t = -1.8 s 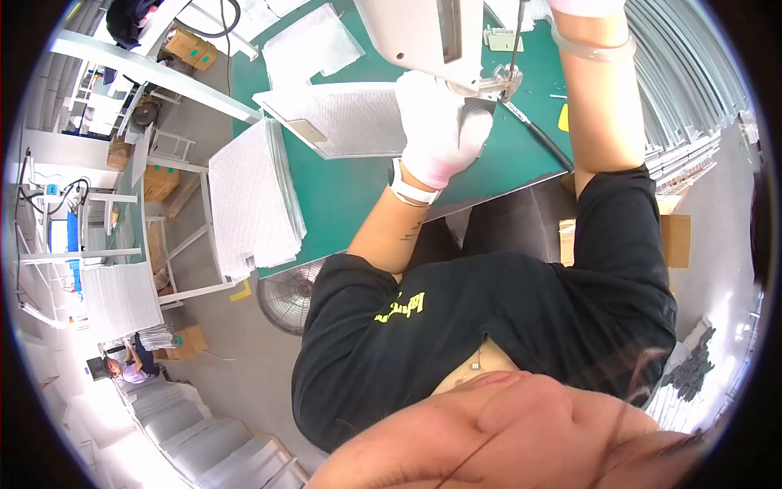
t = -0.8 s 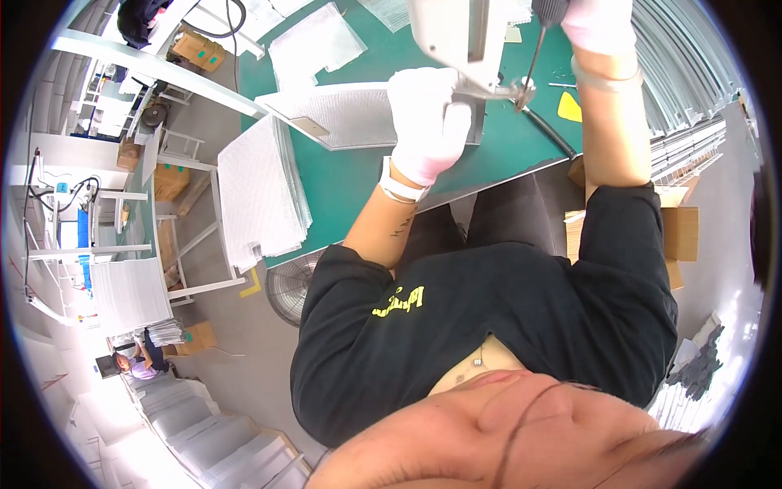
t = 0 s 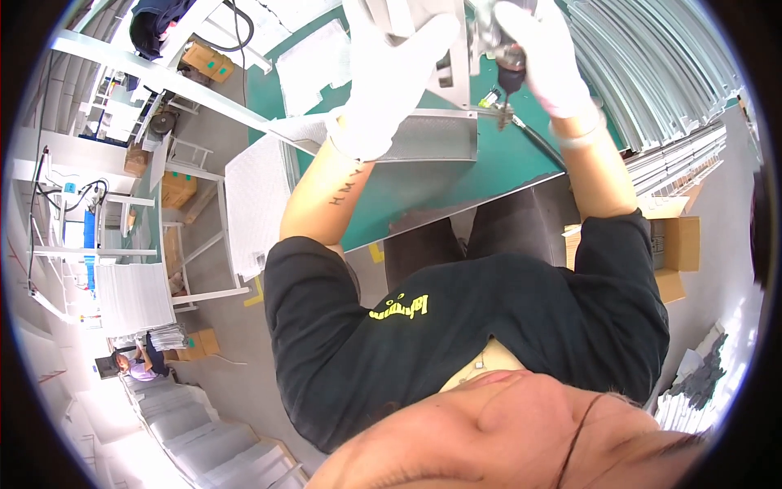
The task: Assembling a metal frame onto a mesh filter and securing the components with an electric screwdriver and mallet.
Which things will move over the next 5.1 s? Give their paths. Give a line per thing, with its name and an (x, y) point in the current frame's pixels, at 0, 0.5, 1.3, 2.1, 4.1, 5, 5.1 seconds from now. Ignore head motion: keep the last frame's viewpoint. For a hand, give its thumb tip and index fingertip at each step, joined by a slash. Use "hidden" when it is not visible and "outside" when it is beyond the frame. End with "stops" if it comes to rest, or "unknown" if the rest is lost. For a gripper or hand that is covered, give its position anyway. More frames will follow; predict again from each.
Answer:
orange electric screwdriver with grey screw feeder: (477, 37) (483, 31) (482, 35) (477, 57) (471, 89) (486, 84) (475, 85)
left hand: (436, 40)/outside (455, 12)/outside outside outside (426, 42)/outside (403, 1)/outside (365, 1)/outside
right hand: outside outside outside outside (528, 24)/outside (614, 8)/outside outside

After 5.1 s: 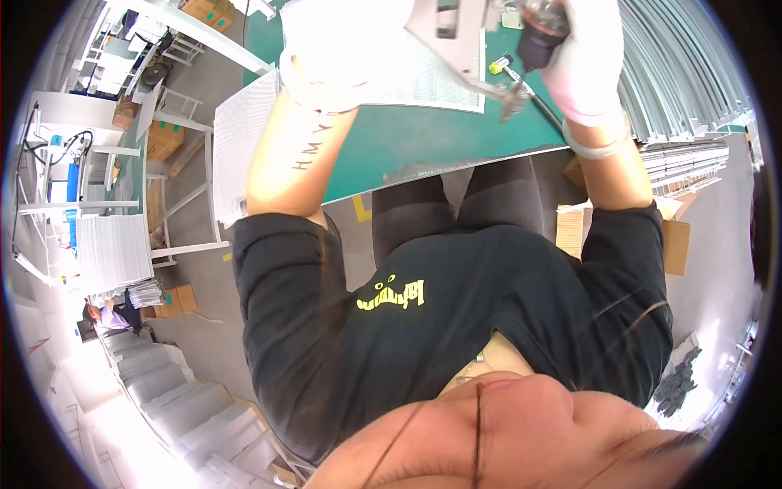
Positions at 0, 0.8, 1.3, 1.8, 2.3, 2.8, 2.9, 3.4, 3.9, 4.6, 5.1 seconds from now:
orange electric screwdriver with grey screw feeder: (501, 27) (523, 28) (514, 41) (506, 55) (490, 52) (501, 43) (492, 47) (497, 46) (500, 52) (542, 99) (566, 122)
left hand: outside outside outside (470, 12)/outside (455, 12)/outside (466, 19)/outside (456, 0)/outside (443, 47)/outside (460, 44)/outside (561, 166)/(600, 111) (559, 142)/(580, 112)

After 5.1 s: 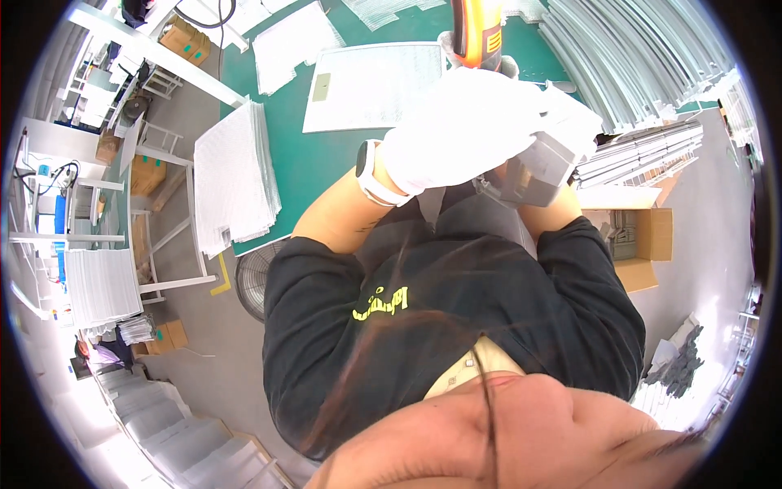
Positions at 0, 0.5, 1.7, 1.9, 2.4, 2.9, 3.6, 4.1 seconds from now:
orange electric screwdriver with grey screw feeder: (519, 122) (508, 133) (476, 117) (478, 115) (479, 102) (484, 120) (476, 110) (469, 106)
left hand: (516, 143)/(532, 110) (522, 108)/(531, 85) (489, 146)/(503, 105) (491, 133)/(492, 91) (498, 124)/(486, 72) (492, 145)/(485, 78) (486, 147)/(392, 63) (487, 179)/(451, 78)
right hand: (465, 58)/(423, 56) (496, 100)/(455, 105) (478, 89)/(437, 78) (485, 95)/(464, 77) (519, 182)/(495, 186) (499, 169)/(479, 155) (489, 145)/(474, 134) (487, 137)/(469, 134)

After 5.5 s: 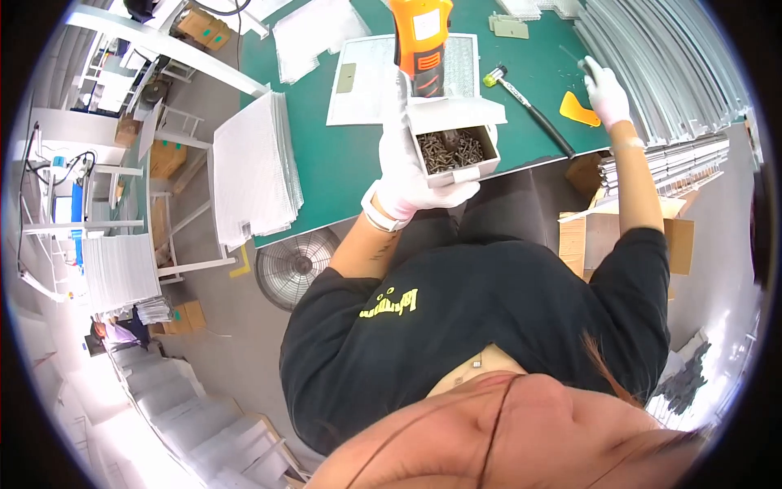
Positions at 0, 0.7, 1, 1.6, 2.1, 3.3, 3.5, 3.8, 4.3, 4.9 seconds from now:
orange electric screwdriver with grey screw feeder: (437, 100) (448, 103) (455, 110) (457, 106) (466, 112) (463, 109) (455, 111) (461, 113) stops
grey-handled hand screwdriver: (584, 66) (556, 191) (553, 123) (570, 209) (575, 142) (592, 171) (572, 210) (545, 231) (585, 131) (567, 170)
left hand: (477, 181)/(399, 69) (484, 179)/(409, 76) (488, 179)/(424, 86) (493, 188)/(421, 79) (495, 178)/(425, 83) (499, 187)/(428, 80) (493, 184)/(424, 82) (493, 179)/(425, 85) (497, 187)/(433, 85) (498, 191)/(431, 89)
right hand: (588, 79)/(587, 67) (542, 227)/(564, 185) (576, 112)/(573, 78) (576, 288)/(604, 221) (594, 148)/(593, 106) (627, 208)/(621, 153) (588, 285)/(608, 220) (528, 301)/(568, 247) (646, 117)/(616, 98) (558, 180)/(572, 139)

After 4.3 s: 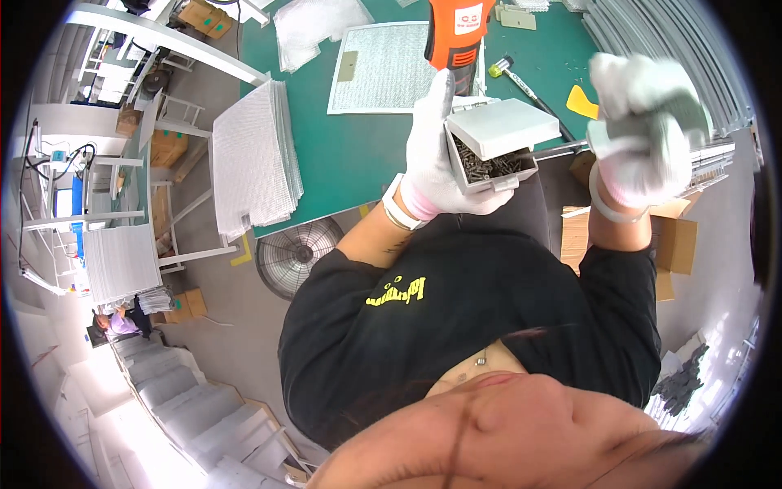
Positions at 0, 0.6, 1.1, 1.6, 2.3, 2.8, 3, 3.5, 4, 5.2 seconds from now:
grey-handled hand screwdriver: (605, 136) (584, 174) (580, 219) (593, 138) (561, 233) (612, 142) (582, 213) (594, 138) (581, 220) (577, 222)
left hand: (506, 183)/(447, 73) (507, 187)/(444, 78) (504, 179)/(438, 71) (518, 181)/(459, 71) (508, 178)/(442, 73) (515, 194)/(459, 80) (512, 187)/(450, 77) (522, 192)/(465, 80) (508, 181)/(445, 75) (512, 185)/(451, 81)
right hand: (669, 129)/(640, 106) (575, 185)/(592, 143) (576, 298)/(611, 236) (646, 152)/(628, 116) (543, 303)/(586, 256) (685, 133)/(651, 113) (597, 296)/(619, 235) (625, 121)/(612, 105) (583, 305)/(621, 244) (580, 298)/(608, 225)

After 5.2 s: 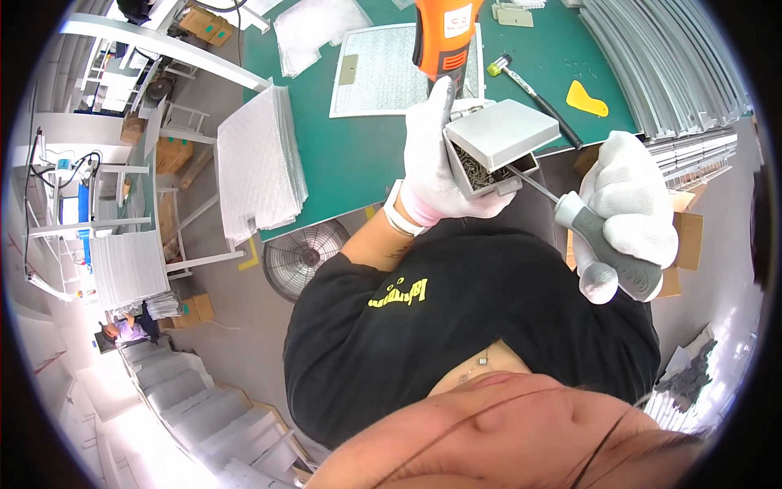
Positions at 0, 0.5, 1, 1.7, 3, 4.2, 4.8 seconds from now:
orange electric screwdriver with grey screw feeder: (468, 106) (480, 112) (467, 103) (467, 111) (486, 121) (476, 118) (487, 126)
grey-handled hand screwdriver: (573, 213) (566, 220) (623, 275) (552, 236) (608, 165) (610, 159) (613, 168)
left hand: (510, 181)/(445, 81) (516, 182)/(459, 77) (504, 168)/(444, 75) (503, 180)/(444, 84) (524, 192)/(471, 94) (510, 186)/(458, 92) (524, 196)/(478, 99)
right hand: (579, 289)/(604, 214) (559, 292)/(584, 236) (615, 375)/(647, 330) (537, 318)/(572, 268) (604, 166)/(600, 147) (683, 149)/(649, 127) (645, 204)/(616, 156)

